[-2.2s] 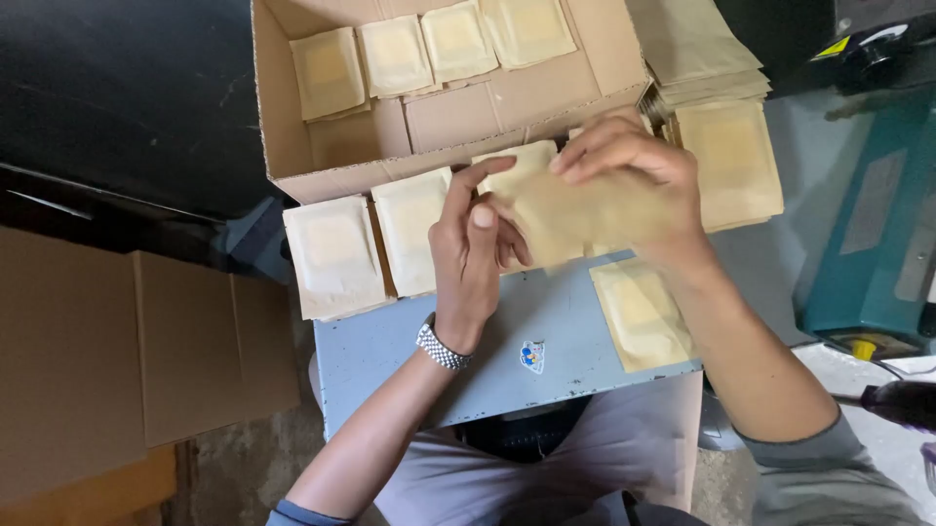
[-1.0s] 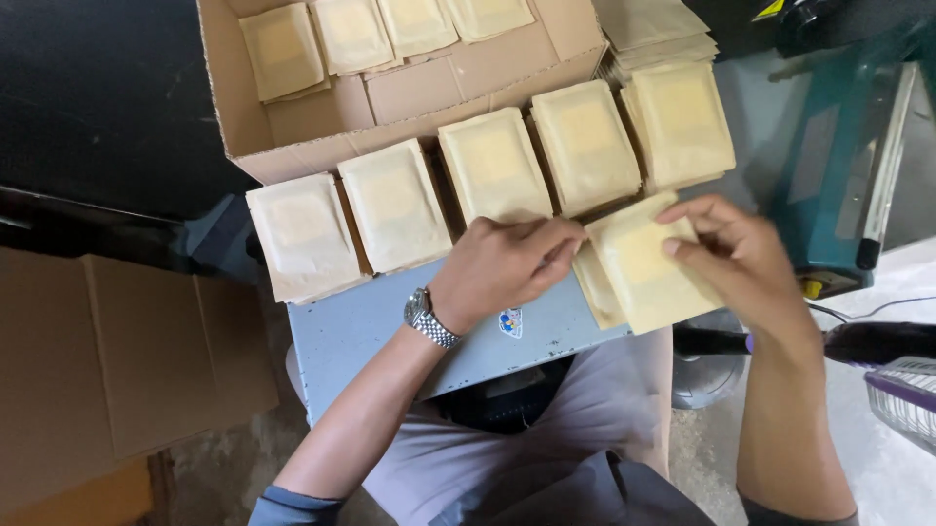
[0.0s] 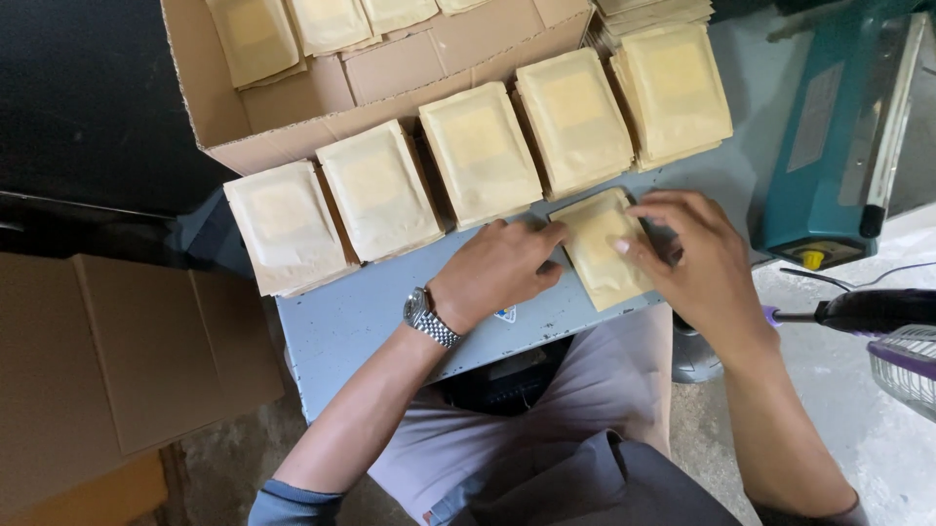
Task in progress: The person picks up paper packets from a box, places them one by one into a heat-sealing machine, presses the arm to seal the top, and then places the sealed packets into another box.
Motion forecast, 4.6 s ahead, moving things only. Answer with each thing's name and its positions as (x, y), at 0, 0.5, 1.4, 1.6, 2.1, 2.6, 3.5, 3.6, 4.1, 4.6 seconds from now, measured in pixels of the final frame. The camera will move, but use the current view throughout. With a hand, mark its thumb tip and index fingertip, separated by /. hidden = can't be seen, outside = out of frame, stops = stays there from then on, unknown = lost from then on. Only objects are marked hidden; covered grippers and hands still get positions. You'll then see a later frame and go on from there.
tan paper packet: outside outside outside outside outside outside (402, 140) (419, 148) (483, 174) (495, 194)
left hand: (553, 265)/(561, 238) (584, 276)/(579, 223) (381, 139)/(387, 124) (298, 125)/(303, 103) (310, 133)/(300, 115) (311, 134)/(296, 111) (321, 135)/(335, 127) (328, 137)/(355, 144) (373, 145)/(414, 183) (394, 181)/(424, 209)
right hand: (630, 241)/(629, 205) (617, 280)/(636, 222) (623, 200)/(626, 178) (530, 58)/(533, 53) outside outside (389, 145)/(381, 101) (408, 139)/(410, 85) (555, 125)/(541, 165) (566, 138)/(550, 197)

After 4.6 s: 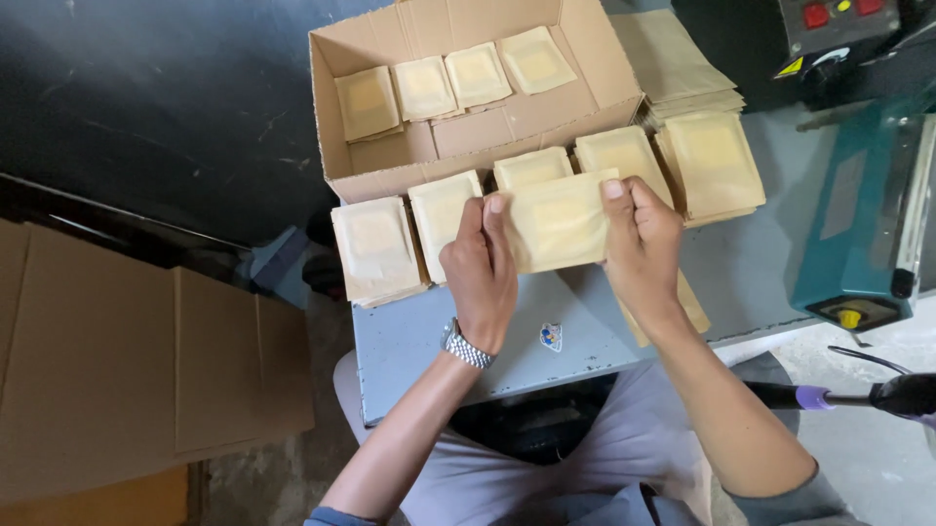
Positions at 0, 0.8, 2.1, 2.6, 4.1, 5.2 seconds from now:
tan paper packet: (557, 222) (545, 189) (867, 213) (899, 186) (924, 168) (921, 171)
teal heat sealer arm: (920, 202) (920, 202) outside outside outside outside
left hand: (487, 200)/(503, 226) (490, 216)/(523, 221) (808, 176)/(813, 174) (853, 155)/(849, 142) (827, 178)/(850, 141) (837, 189)/(853, 148)
right hand: (617, 182)/(601, 228) (566, 240)/(552, 212) outside outside outside outside

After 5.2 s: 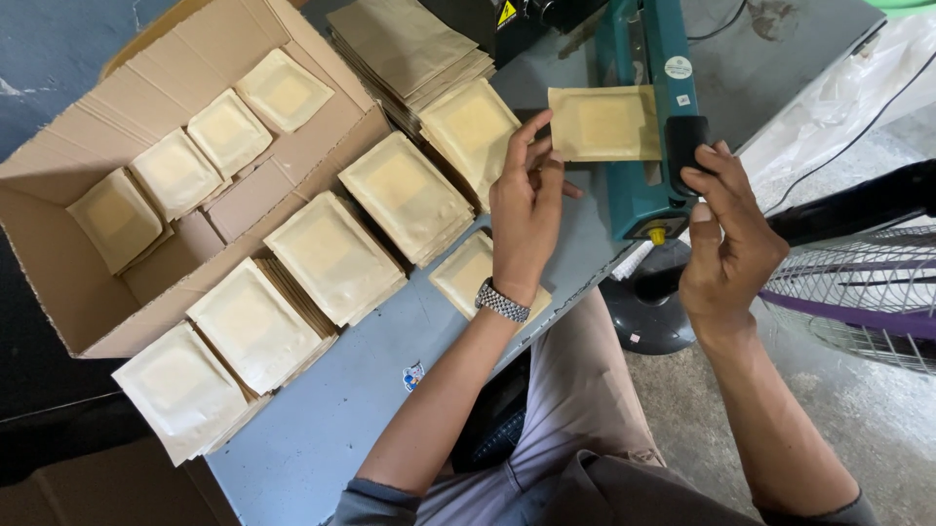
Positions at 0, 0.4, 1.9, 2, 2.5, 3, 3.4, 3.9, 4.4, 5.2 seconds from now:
left hand: (555, 160)/(550, 114) (571, 165)/(584, 133) (583, 87)/(579, 104) (576, 88)/(576, 90) (555, 129)/(551, 98) (550, 141)/(547, 105) (550, 144)/(547, 106) (552, 143)/(549, 105) (551, 142)/(548, 103) (562, 144)/(553, 105)
right hand: (704, 201)/(688, 175) (705, 200)/(691, 173) (720, 189)/(708, 173) (718, 189)/(704, 177) (712, 196)/(698, 181) stops

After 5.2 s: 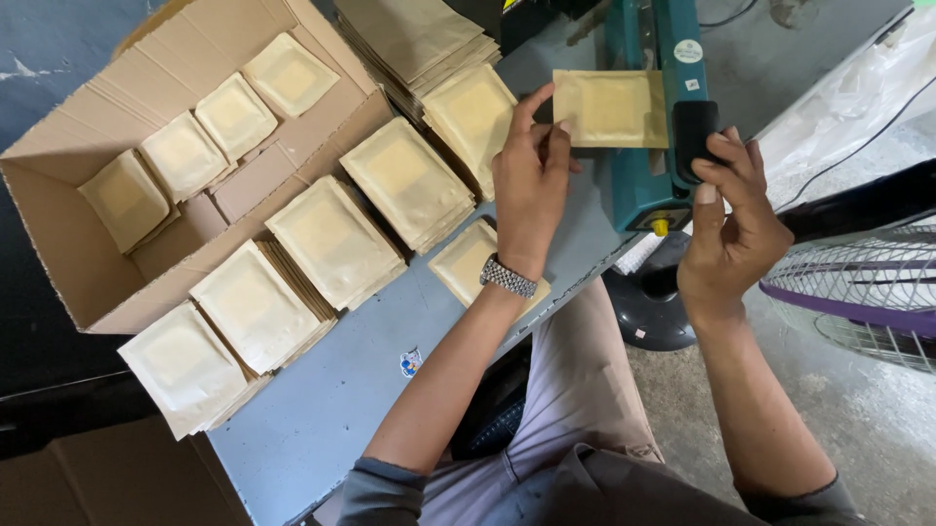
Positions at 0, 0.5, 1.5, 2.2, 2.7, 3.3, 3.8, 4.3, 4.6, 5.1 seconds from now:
tan paper packet: (610, 110) (552, 138) (240, 262) (275, 261) (275, 267) (268, 274) (278, 256) (206, 213) (201, 178) (249, 247)
teal heat sealer arm: (689, 64) (699, 35) (632, 119) stops
left hand: (559, 127)/(551, 88) (500, 194)/(483, 162) (185, 256)/(210, 254) (215, 247)/(231, 253) (188, 259)/(221, 257) (203, 258)/(218, 251) (196, 259)/(220, 252) (195, 250)/(210, 244) (183, 251)/(185, 232) (186, 251)/(141, 228)
right hand: (707, 184)/(698, 163) (737, 143)/(741, 105) (203, 230)/(247, 235) (250, 225)/(277, 226) (254, 216)/(280, 230) (240, 228)/(263, 234) (276, 171)/(294, 204) (234, 227)/(265, 243) (230, 223)/(236, 196) (267, 175)/(251, 198)

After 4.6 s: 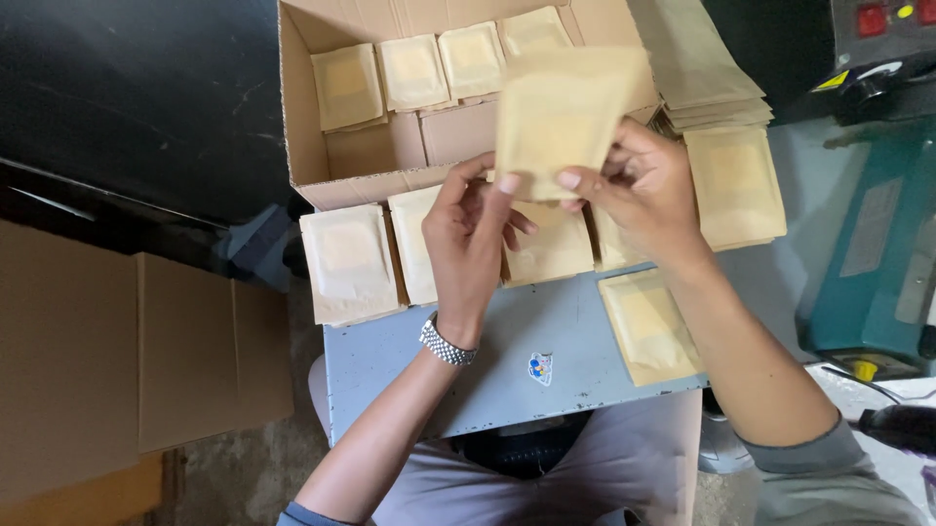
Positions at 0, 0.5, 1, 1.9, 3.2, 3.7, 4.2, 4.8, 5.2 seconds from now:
tan paper packet: (565, 124) (553, 204) (554, 189) (537, 112) (667, 168) (684, 332) (658, 325) stops
left hand: (508, 180)/(504, 162) (510, 182)/(482, 141) (524, 191)/(527, 183) (521, 187)/(501, 149) (572, 245)/(564, 212) (585, 339)/(562, 341) (605, 339)/(585, 342) (604, 334)/(598, 323) (606, 337)/(601, 321)
right hand: (560, 177)/(572, 154) (603, 148)/(574, 161) (563, 183)/(574, 115) (576, 170)/(587, 78) (684, 152)/(710, 104) (691, 328)/(695, 283) (666, 323)/(684, 276) (668, 319)/(694, 293) (668, 322)/(695, 298)

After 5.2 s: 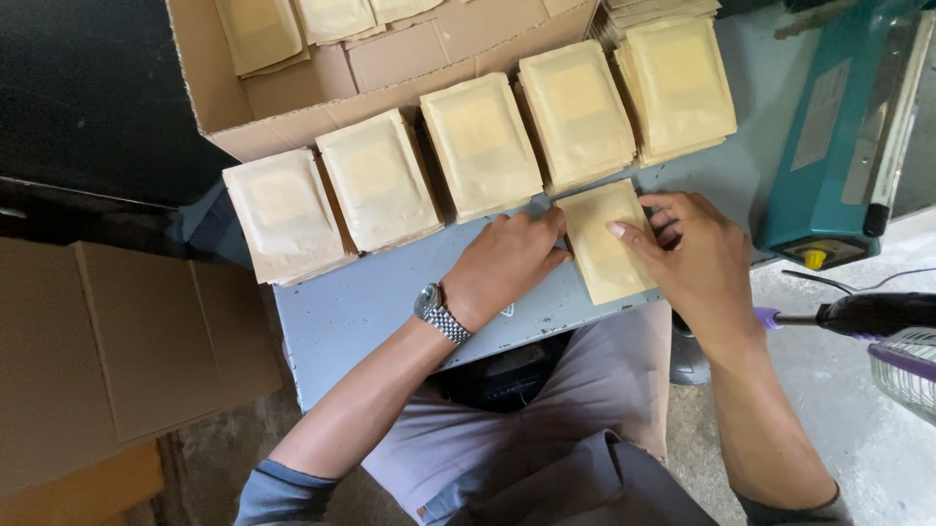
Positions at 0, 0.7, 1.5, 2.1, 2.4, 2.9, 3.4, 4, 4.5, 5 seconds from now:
tan paper packet: outside outside outside outside (342, 115) (373, 107) (387, 100) (356, 92) (368, 107) (366, 98)
left hand: (559, 253)/(553, 239) (340, 113)/(340, 88) (337, 125)/(320, 91) (210, 99)/(175, 38) (318, 108)/(318, 102) (348, 106)/(356, 106) (365, 122)/(369, 129) (327, 119)/(326, 129) (365, 135)/(353, 144) (331, 133)/(340, 133)
right hand: (619, 228)/(645, 201) (546, 20)/outside outside outside (449, 16)/(451, 16) (450, 117)/(446, 20) (461, 111)/(453, 22) (469, 75)/(467, 103) (479, 49)/(477, 42) (459, 108)/(480, 124)

